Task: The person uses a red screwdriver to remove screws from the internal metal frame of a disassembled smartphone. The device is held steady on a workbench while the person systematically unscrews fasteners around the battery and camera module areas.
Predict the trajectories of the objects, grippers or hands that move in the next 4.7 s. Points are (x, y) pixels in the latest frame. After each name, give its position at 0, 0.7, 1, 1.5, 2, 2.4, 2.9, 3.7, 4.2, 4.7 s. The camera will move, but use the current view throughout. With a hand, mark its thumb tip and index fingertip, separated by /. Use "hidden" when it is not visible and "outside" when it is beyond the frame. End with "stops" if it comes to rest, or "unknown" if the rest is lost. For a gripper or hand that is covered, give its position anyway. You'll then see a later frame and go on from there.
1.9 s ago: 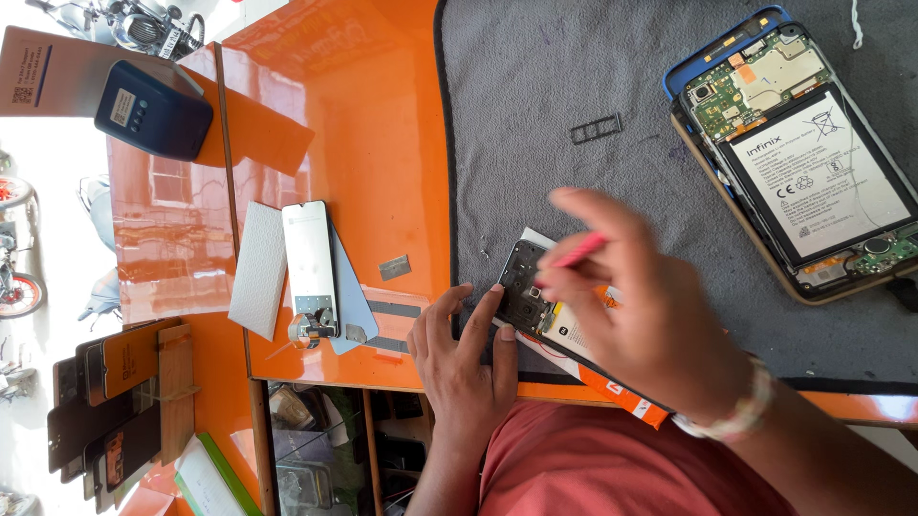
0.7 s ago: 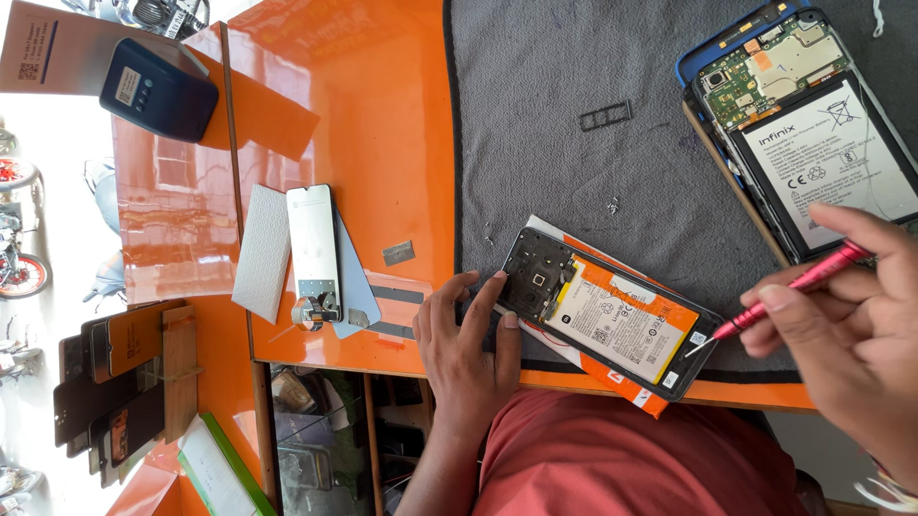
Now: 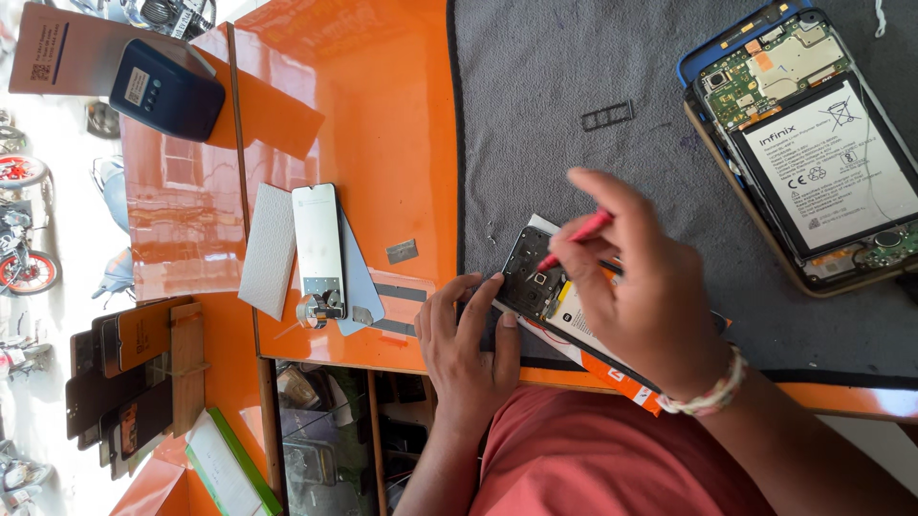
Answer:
red screwdriver: (577, 238) (568, 230) (564, 232) (570, 233) (562, 234) (565, 232) (503, 286) (497, 280) (493, 276) (501, 277)
opened black smartphone with white and yellow battery: (591, 315) (586, 310) (582, 312) (579, 312) (587, 320) (585, 316) (677, 301) (654, 301) (605, 316) (556, 332)
left hand: (507, 316)/(496, 279) (511, 310)/(496, 270) (511, 317)/(502, 274) (501, 319)/(500, 278) (515, 326)/(514, 286) (521, 324)/(508, 283) (505, 321)/(490, 296) stops
right hand: (562, 240)/(585, 177) (544, 239)/(558, 186) (546, 244)/(558, 188) (555, 243)/(568, 191) (545, 246)/(559, 191) (549, 241)/(561, 188) (526, 291)/(535, 286) (515, 303)/(522, 275) (522, 281)/(524, 274) (524, 282)/(529, 279)

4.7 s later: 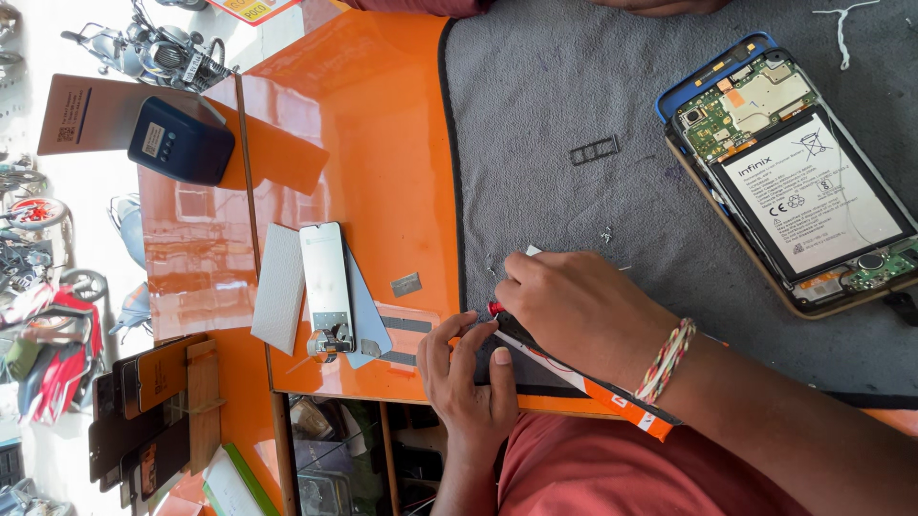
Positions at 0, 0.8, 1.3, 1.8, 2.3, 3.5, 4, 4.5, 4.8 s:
red screwdriver: (498, 307) (502, 282) (531, 254) (527, 261) (523, 263) (473, 299) hidden hidden hidden
opened black smartphone with white and yellow battery: (552, 358) (600, 364) (589, 363) (589, 364) (590, 365) (635, 310) (641, 317) (662, 327) (665, 318)
left hand: (502, 347)/(489, 325) (510, 350)/(499, 310) (516, 346)/(503, 300) (499, 344)/(501, 298) (497, 347)/(501, 300) (517, 346)/(496, 315) (515, 342)/(493, 307) (519, 348)/(499, 321) (519, 340)/(500, 315)
right hand: (520, 311)/(525, 307) (499, 293)/(509, 287) (516, 261)/(525, 263) (517, 290)/(521, 207) (518, 292)/(513, 218) (480, 339)/(452, 301) (493, 344)/(454, 298) (485, 354)/(445, 320) (478, 326)/(470, 305)

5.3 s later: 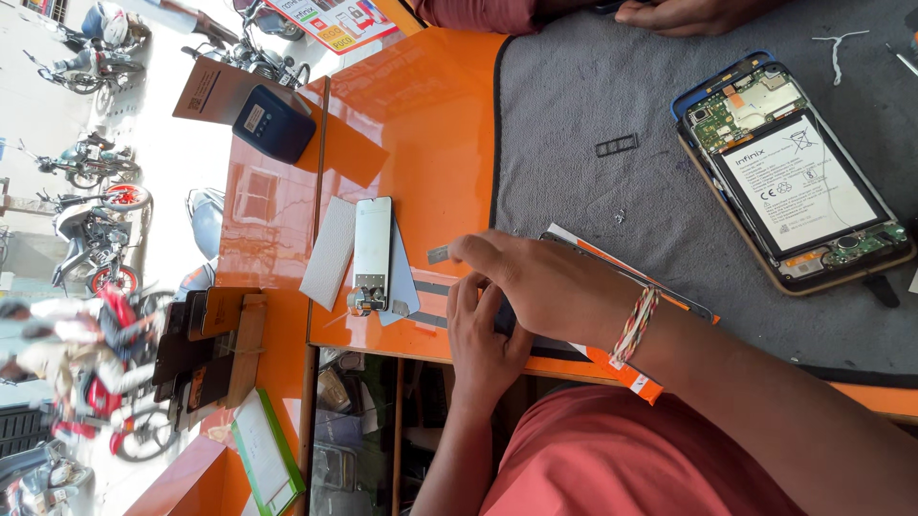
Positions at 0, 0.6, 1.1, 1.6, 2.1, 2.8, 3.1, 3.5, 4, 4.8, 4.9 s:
red screwdriver: hidden hidden hidden hidden hidden hidden hidden hidden hidden (533, 187) (536, 206)
opened black smartphone with white and yellow battery: (660, 292) (587, 333) (588, 331) (629, 284) (629, 282) (648, 287) (657, 289) (665, 294) (657, 294) (591, 322) (591, 323)
right hand: (492, 284)/(472, 254) (506, 249)/(502, 226) (509, 246)/(503, 225) (489, 279)/(485, 257) (498, 288)/(479, 260) (489, 277)/(472, 254) (492, 272)/(481, 250) (490, 271)/(475, 245) (498, 268)/(487, 243) (517, 205)/(522, 168) (532, 208)/(540, 202)

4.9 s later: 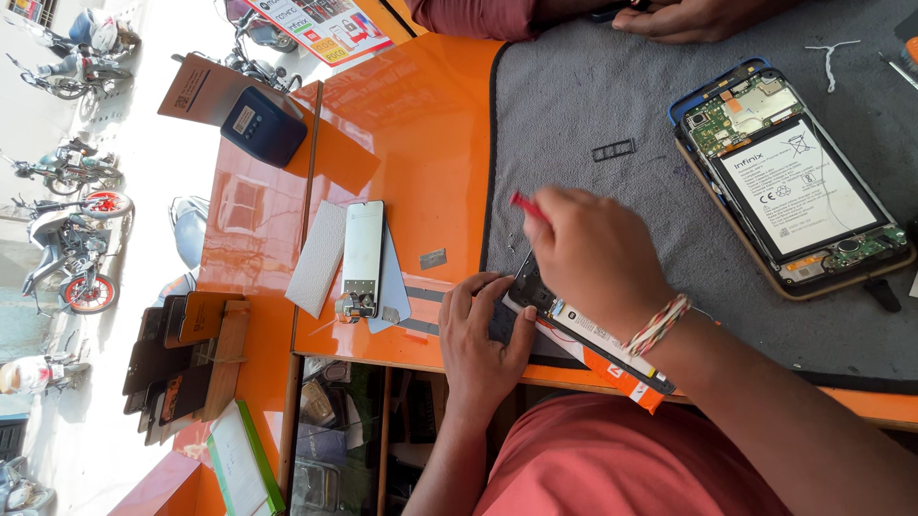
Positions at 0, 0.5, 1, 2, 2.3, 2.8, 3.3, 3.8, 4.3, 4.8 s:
red screwdriver: (534, 212) (509, 258) (503, 264) (539, 254) (543, 236) (516, 256) (529, 233) (522, 244) (516, 254) (532, 224)
opened black smartphone with white and yellow battery: (588, 330) (647, 302) (644, 293) (597, 322) stops
left hand: (529, 310)/(508, 279) (530, 312)/(508, 280) (531, 308)/(509, 275) (532, 308)/(509, 270) (540, 315)/(526, 267) (538, 316)/(526, 267) (539, 313)/(525, 268) (538, 312)/(522, 273) (529, 306)/(511, 275) (538, 310)/(520, 257)
right hand: (530, 213)/(538, 208) (532, 273)/(541, 266) (531, 275)/(536, 259) (536, 258)/(549, 258) (539, 243)/(544, 236) (531, 255)/(537, 256) (514, 239)/(526, 238) (523, 251)/(531, 246) (531, 253)/(537, 254) (518, 233)/(527, 233)

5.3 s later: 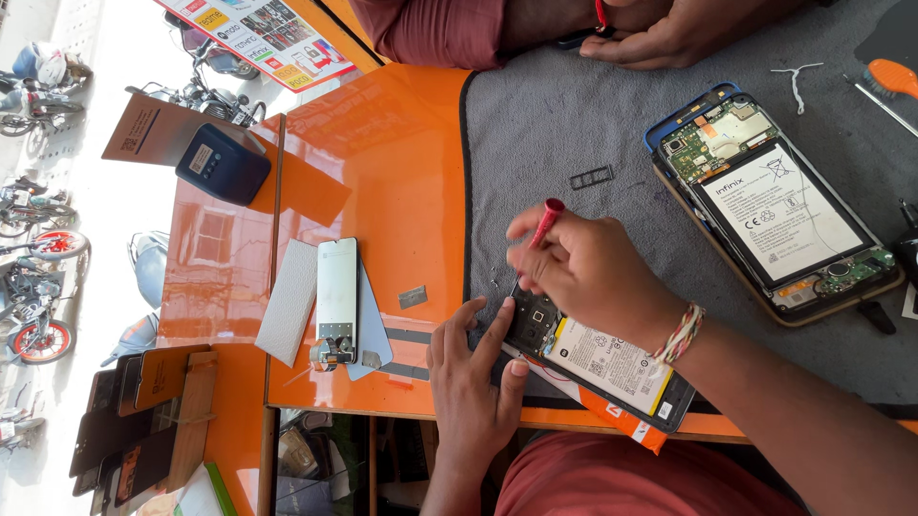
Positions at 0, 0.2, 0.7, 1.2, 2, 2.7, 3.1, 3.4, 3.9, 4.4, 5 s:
red screwdriver: (541, 234) (527, 242) (522, 251) (521, 255) (528, 246) hidden hidden hidden hidden hidden (510, 290)
opened black smartphone with white and yellow battery: (600, 358) (596, 364) (598, 368) (595, 372) (597, 372) (645, 352) (678, 340) (614, 399) (615, 397) (687, 337) (588, 375)
left hand: (526, 356)/(506, 302) (521, 356)/(502, 306) (521, 355)/(494, 310) (534, 355)/(500, 307) (529, 356)/(502, 309) (540, 354)/(498, 314) stops
right hand: (514, 251)/(513, 239) (512, 275)/(528, 184) (508, 278)/(515, 194) (507, 283)/(508, 199) (510, 274)/(517, 195) (489, 318)/(469, 286) (473, 297)/(478, 273) (486, 301)/(467, 272) (481, 304)/(472, 278) (477, 312)/(460, 284) (488, 278)/(494, 230)

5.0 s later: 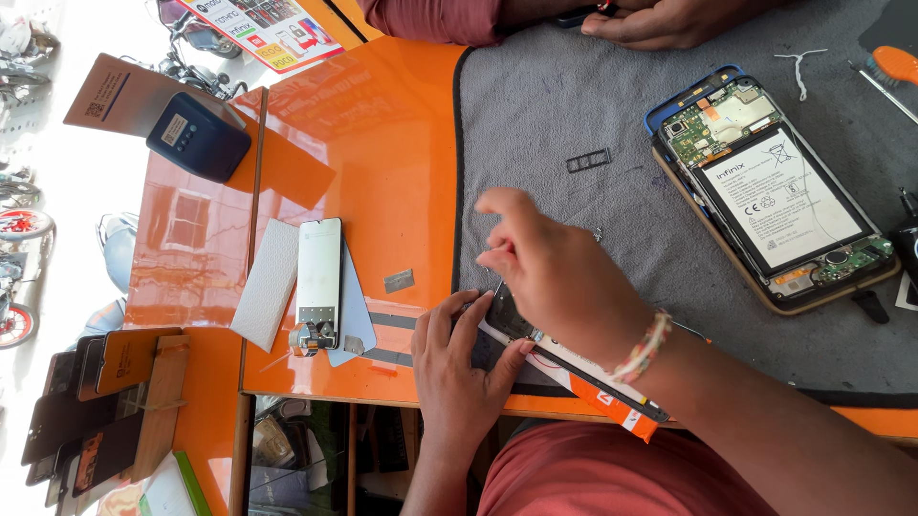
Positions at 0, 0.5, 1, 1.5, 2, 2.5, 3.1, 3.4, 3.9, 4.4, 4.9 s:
red screwdriver: (502, 272) (525, 249) hidden hidden hidden hidden hidden hidden hidden hidden hidden
opened black smartphone with white and yellow battery: (578, 361) (579, 355) (558, 365) (634, 404) (619, 389) (586, 375) (586, 375) (586, 375) (586, 375) (586, 375) (572, 369)
left hand: (533, 342)/(485, 298) (533, 342)/(485, 298) (530, 337)/(485, 298) (528, 340)/(484, 299) (530, 341)/(484, 302) (498, 347)/(436, 304) (162, 323)/(147, 196) (166, 340)/(164, 227) (334, 325)/(328, 260) (503, 342)/(452, 310) (549, 362)/(481, 315)
right hand: (480, 260)/(488, 210) (495, 260)/(506, 214) (479, 295)/(478, 274) (479, 309)/(461, 278) (481, 312)/(457, 273) (484, 292)/(465, 262) (478, 305)/(450, 273) (472, 289)/(453, 259) (468, 304)/(446, 281) (484, 302)/(472, 275) (470, 291)/(469, 260)

